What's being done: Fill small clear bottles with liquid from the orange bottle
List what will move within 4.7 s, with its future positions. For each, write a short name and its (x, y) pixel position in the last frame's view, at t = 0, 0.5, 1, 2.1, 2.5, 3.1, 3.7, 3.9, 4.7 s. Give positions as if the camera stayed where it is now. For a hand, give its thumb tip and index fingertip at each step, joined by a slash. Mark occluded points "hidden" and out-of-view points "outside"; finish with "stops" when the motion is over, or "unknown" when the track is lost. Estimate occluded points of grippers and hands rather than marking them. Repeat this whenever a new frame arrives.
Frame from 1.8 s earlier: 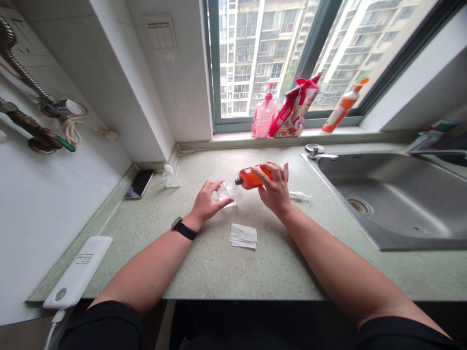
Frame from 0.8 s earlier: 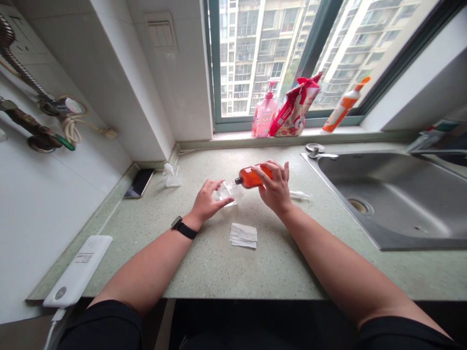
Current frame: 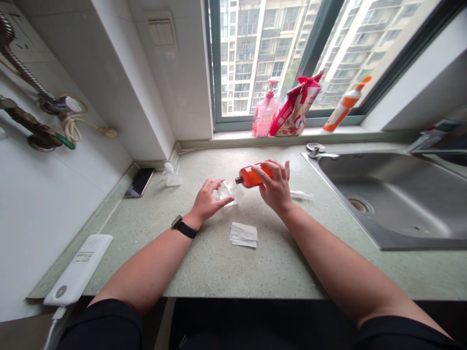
small clear square bottle: (225, 193) (225, 192) (225, 193) (226, 192) (226, 191) (228, 183) (231, 189) stops
left hand: (234, 199)/(226, 181) (234, 199)/(226, 181) (234, 199)/(226, 181) (234, 199)/(226, 184) (233, 199)/(225, 182) (227, 191)/(217, 177) (230, 197)/(223, 182) stops
right hand: (263, 180)/(251, 165) (263, 180)/(250, 165) (263, 180)/(251, 165) (262, 182)/(250, 165) (260, 183)/(252, 166) (255, 181)/(267, 164) (254, 183)/(265, 168) (259, 176)/(274, 161) (244, 230)/(243, 229)

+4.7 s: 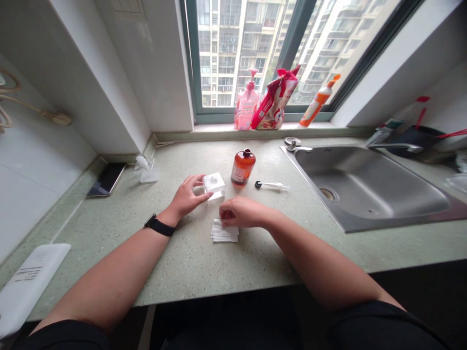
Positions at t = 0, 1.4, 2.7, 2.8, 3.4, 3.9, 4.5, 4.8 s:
folded white tissue: (225, 231) (229, 183) (228, 182) (228, 182) (226, 180) (226, 220) stops
right hand: (225, 225)/(224, 223) (228, 187)/(218, 185) (231, 185)/(222, 185) (231, 186)/(222, 187) (230, 186)/(227, 187) (225, 208)/(223, 205) (277, 194)/(275, 184) (275, 190)/(274, 186)

